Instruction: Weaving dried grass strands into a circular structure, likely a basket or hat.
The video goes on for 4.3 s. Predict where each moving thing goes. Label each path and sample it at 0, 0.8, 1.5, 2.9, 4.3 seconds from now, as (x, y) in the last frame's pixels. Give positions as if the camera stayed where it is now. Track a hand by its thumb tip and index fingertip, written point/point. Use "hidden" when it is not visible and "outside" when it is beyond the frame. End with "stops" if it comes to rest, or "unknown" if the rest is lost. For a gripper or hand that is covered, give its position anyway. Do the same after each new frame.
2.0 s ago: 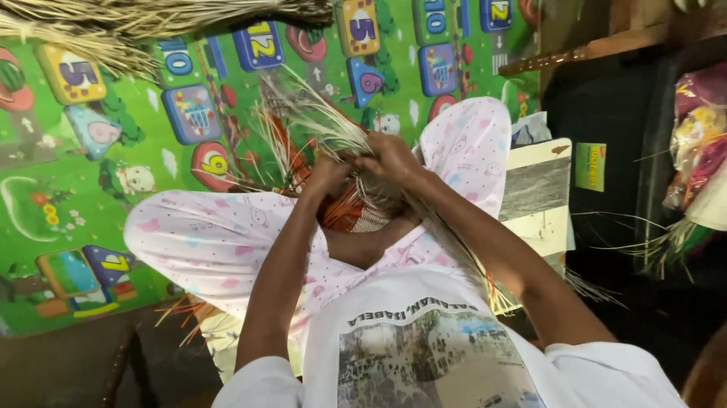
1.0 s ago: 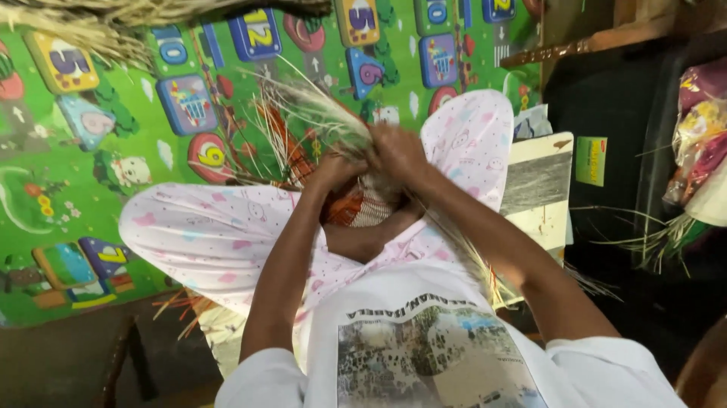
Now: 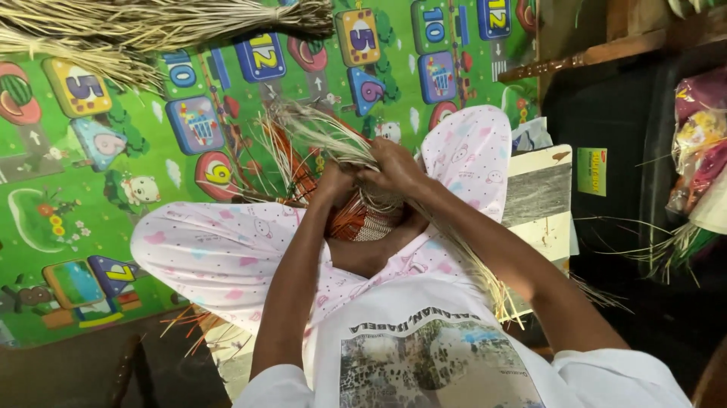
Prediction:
right hand: (366, 175)/(366, 159) (368, 171)/(373, 165) (362, 178)/(370, 173) (365, 168)/(372, 166) (392, 169)/(402, 163)

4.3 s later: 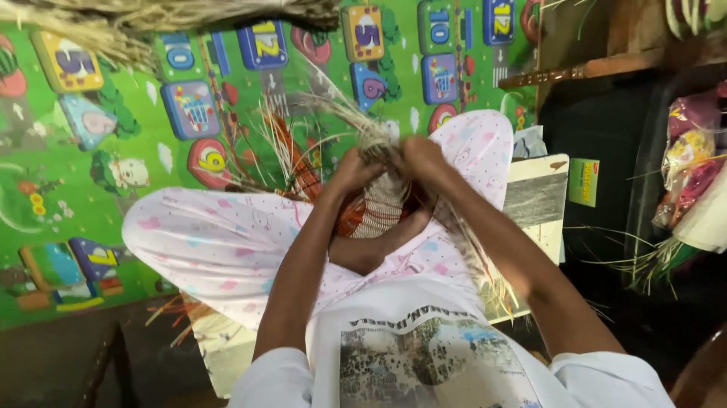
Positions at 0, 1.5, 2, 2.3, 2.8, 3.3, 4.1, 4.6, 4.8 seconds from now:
orange and cream woven grass piece with loose strands: (366, 197) (368, 198) (370, 199) (371, 198) (370, 198) (374, 195) (372, 185) stops
left hand: (390, 170)/(382, 170) (385, 160)/(376, 167) (386, 160)/(374, 167) (388, 160)/(370, 170) (396, 157)/(382, 159) (391, 153)/(381, 159) (307, 52)/(313, 65) (258, 2)/(257, 30) (228, 13)/(239, 26)
right hand: (393, 168)/(403, 162) (383, 158)/(390, 146) (384, 152)/(388, 148) (390, 140)/(389, 135) (383, 148)/(390, 148) (389, 146)/(394, 141) (408, 146)/(424, 136) (461, 162)/(471, 170) (466, 200)/(485, 207)

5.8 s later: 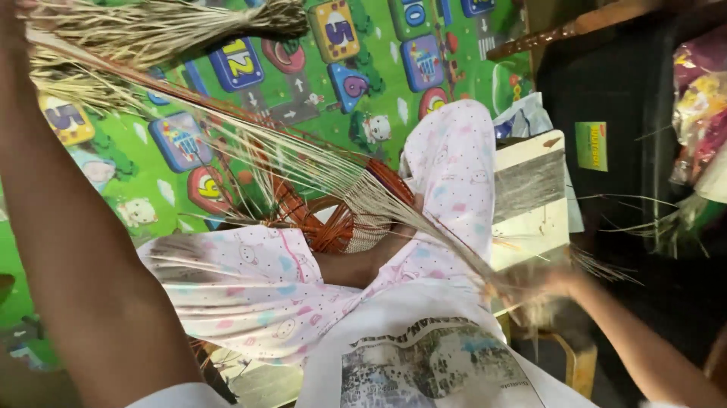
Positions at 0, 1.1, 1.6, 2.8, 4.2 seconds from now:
left hand: (1, 12)/(3, 27) (370, 178)/(369, 169) (357, 180)/(373, 162) (375, 161)/(367, 155) (363, 169)/(358, 166)
right hand: (499, 301)/(499, 305) (380, 166)/(373, 165) (387, 94)/(387, 91) (391, 122)/(395, 122) (375, 168)/(364, 161)

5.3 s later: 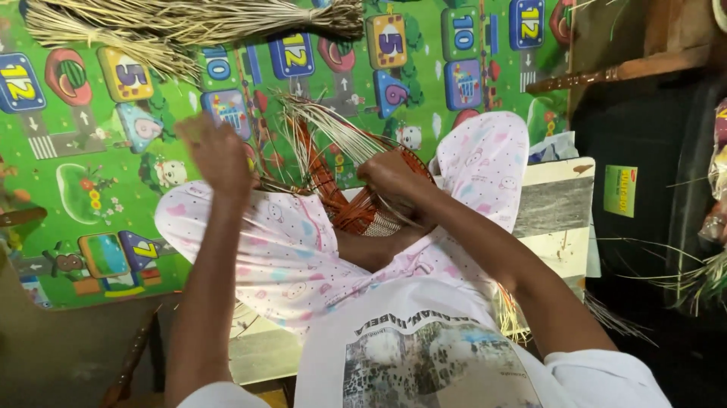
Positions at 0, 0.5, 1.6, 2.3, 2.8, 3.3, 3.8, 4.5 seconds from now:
left hand: (223, 130)/(225, 133) (364, 195)/(356, 195) (184, 199)/(198, 192) (307, 274)/(294, 283) (364, 179)/(363, 177) (368, 180)/(366, 176) (376, 180)/(368, 173) (370, 176)/(367, 170)
right hand: (368, 181)/(360, 182) (366, 168)/(371, 167) (367, 220)/(368, 213) (420, 156)/(405, 132) (435, 14)/(395, 35) (356, 163)/(361, 152) (374, 168)/(376, 166) (363, 168)/(371, 160)

